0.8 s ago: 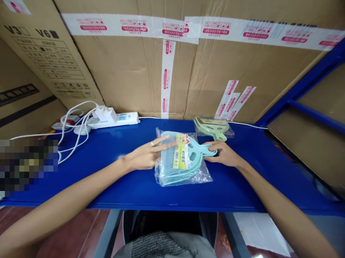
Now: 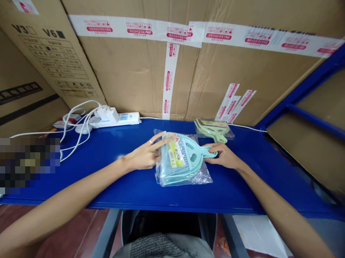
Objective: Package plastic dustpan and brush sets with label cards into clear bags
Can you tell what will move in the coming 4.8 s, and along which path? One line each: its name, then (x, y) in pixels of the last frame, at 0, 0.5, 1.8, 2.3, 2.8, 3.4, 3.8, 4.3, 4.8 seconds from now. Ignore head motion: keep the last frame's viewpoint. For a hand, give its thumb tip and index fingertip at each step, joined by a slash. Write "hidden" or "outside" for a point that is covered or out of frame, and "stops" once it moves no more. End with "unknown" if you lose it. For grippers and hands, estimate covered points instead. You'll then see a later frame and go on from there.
light blue hand brush: (192, 153) (197, 145) (197, 136) (198, 135) (185, 131) (170, 124) stops
light blue plastic dustpan: (182, 173) (189, 166) (190, 158) (189, 155) (177, 146) (165, 135) stops
stack of yellow-green label cards: (175, 151) (168, 145) (168, 144) (164, 141) (141, 108) (181, 172) (181, 175) (175, 161) (174, 154)
clear plastic bags: (182, 159) (189, 155) (192, 146) (191, 145) (175, 137) (164, 129) stops
left hand: (161, 156)/(158, 163) (163, 153)/(163, 156) (163, 147)/(167, 145) (163, 147)/(166, 146) (144, 122)/(137, 116) (171, 168)/(180, 169) (167, 178)/(181, 158) (164, 159)/(172, 154) (165, 152)/(170, 147)
right hand: (203, 159)/(212, 162) (210, 155)/(222, 154) (215, 149)/(219, 149) (216, 148)/(220, 147) (201, 144)/(211, 151) (183, 140)/(184, 138) (191, 156)/(190, 147) (186, 161)/(180, 160) (185, 154)/(179, 150)

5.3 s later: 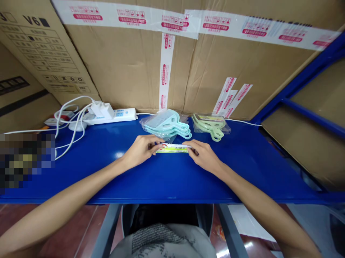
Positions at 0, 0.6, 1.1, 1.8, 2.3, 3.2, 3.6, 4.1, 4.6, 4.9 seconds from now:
stack of yellow-green label cards: (172, 148) (172, 152) (174, 151) (177, 152) (177, 152) (177, 152) (179, 153) (231, 161) (223, 159) (231, 167)
left hand: (164, 145)/(165, 145) (166, 149)/(167, 148) (170, 162)/(172, 142) (170, 153)/(171, 145) (171, 151)/(171, 145) (170, 148)/(168, 144) (169, 148)/(168, 144) (166, 144)/(166, 143) (163, 140)/(163, 139) (163, 142)/(164, 139)
right hand: (188, 147)/(181, 145) (179, 157)/(177, 151) (178, 158)/(178, 154) (178, 159)/(178, 154) (178, 159)/(178, 154) (180, 158)/(177, 154) (184, 159)/(184, 156) (228, 161)/(233, 158) (219, 159)/(225, 155) (206, 133)/(205, 129)

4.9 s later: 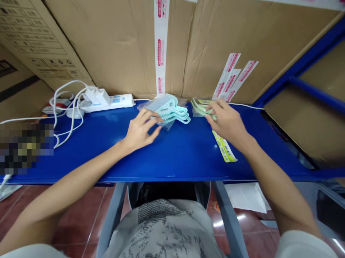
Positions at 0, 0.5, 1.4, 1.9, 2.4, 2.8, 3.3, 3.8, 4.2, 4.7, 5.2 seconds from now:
light blue hand brush: (166, 105) (167, 102) (157, 108) (157, 107) (157, 107) (158, 104) hidden hidden hidden (161, 116) (161, 116)
light blue hand brush: hidden hidden hidden hidden hidden hidden hidden hidden hidden (164, 133) (165, 144)
light blue plastic dustpan: (164, 115) (161, 111) (157, 117) (157, 117) (158, 116) (158, 112) (160, 116) (162, 112) (162, 112) (164, 139) (163, 156)
clear plastic bags: (161, 110) (161, 106) (155, 113) (156, 113) (156, 112) (158, 108) (160, 112) (162, 106) (162, 104) (167, 144) (171, 160)
left hand: (161, 126)/(163, 123) (171, 127)/(171, 126) (148, 132)/(154, 128) (143, 129)/(147, 124) (145, 126)/(148, 123) (135, 112)/(146, 113) (141, 103)/(144, 105) (143, 94)/(143, 95) (141, 89)/(142, 89) (135, 163)/(149, 160) (120, 182)/(144, 176)
right hand: (206, 116)/(205, 112) (188, 110)/(186, 111) (178, 122)/(173, 122) (178, 119)/(177, 118) (177, 119)/(174, 117) (178, 108)/(179, 111) (181, 100)/(182, 105) (184, 89)/(185, 96) (190, 84)/(188, 89) (204, 153)/(198, 154) (225, 176)/(207, 169)

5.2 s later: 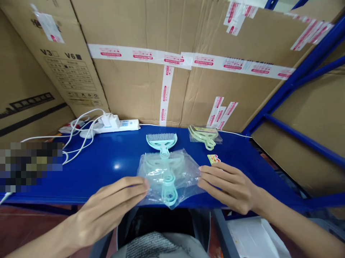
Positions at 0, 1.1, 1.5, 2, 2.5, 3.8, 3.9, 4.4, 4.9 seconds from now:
light blue hand brush: (164, 165) (164, 146) stops
light blue plastic dustpan: (165, 172) (164, 154) stops
clear plastic bags: (169, 178) (183, 236) (169, 163) (174, 138) (161, 124) (109, 145) (111, 145) (108, 145) (102, 146)
right hand: (212, 192)/(199, 188) (227, 224)/(217, 228) (193, 143)/(185, 129) (182, 129)/(181, 126) (179, 129)/(178, 128) (187, 146)/(180, 141) (188, 145)/(181, 143) (173, 156)/(168, 157) (175, 139)/(169, 139)

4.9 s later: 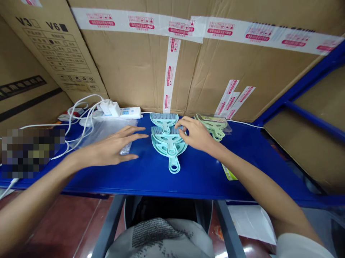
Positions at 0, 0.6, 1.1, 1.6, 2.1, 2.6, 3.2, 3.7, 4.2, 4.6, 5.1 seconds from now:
light blue hand brush: (164, 120) (158, 118) (159, 116) (164, 133) (170, 119) (158, 114) (166, 141) (176, 147) (187, 128) (194, 115) (183, 120)
light blue hand brush: (168, 137) (168, 137) (168, 137) (160, 139) (177, 125) (158, 118) (165, 147) (178, 154) hidden hidden hidden
light blue hand brush: hidden hidden hidden hidden (169, 144) (169, 144) (167, 152) (177, 160) hidden hidden hidden
light blue plastic dustpan: (170, 145) (170, 145) (170, 145) (170, 145) (170, 145) (170, 145) (170, 145) (174, 162) (168, 134) (165, 119) (157, 119)
light blue plastic dustpan: (169, 143) (169, 143) (169, 143) (166, 143) (177, 130) (159, 122) (162, 119) (162, 119) hidden hidden hidden
left hand: (138, 155)/(150, 139) (159, 144)/(160, 148) (145, 124)/(145, 130) (145, 124)/(144, 131) (147, 125)/(146, 133) (149, 127)/(148, 134) (147, 125)/(146, 133) (147, 126)/(145, 133) (151, 130)/(149, 137) (164, 131)/(162, 124) (160, 135)/(162, 134)
right hand: (181, 130)/(174, 130) (158, 130)/(161, 126) (163, 126)/(164, 123) (165, 146)/(165, 142) (186, 134)/(193, 137) (161, 125)/(160, 122) (165, 159)/(169, 156) (188, 168)/(184, 157) unknown

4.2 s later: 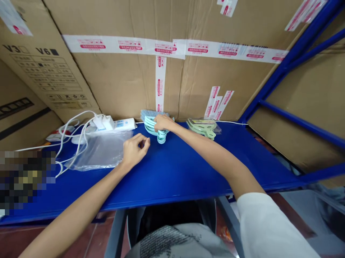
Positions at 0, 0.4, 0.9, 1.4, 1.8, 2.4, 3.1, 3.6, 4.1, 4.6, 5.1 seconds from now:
light blue hand brush: (182, 132) (186, 120) (176, 126) (177, 125) (175, 123) (175, 124) (175, 123) (175, 124) stops
light blue plastic dustpan: (166, 141) (160, 126) (151, 127) (151, 124) stops
left hand: (148, 138)/(147, 145) (161, 137)/(158, 131) (156, 142)/(158, 141) (155, 142)/(157, 140) (152, 138)/(153, 136) (154, 140)/(156, 128) (154, 141)/(156, 130) (153, 139)/(154, 129) (122, 143)/(117, 139) (130, 143)/(120, 136) (134, 126)/(132, 123)

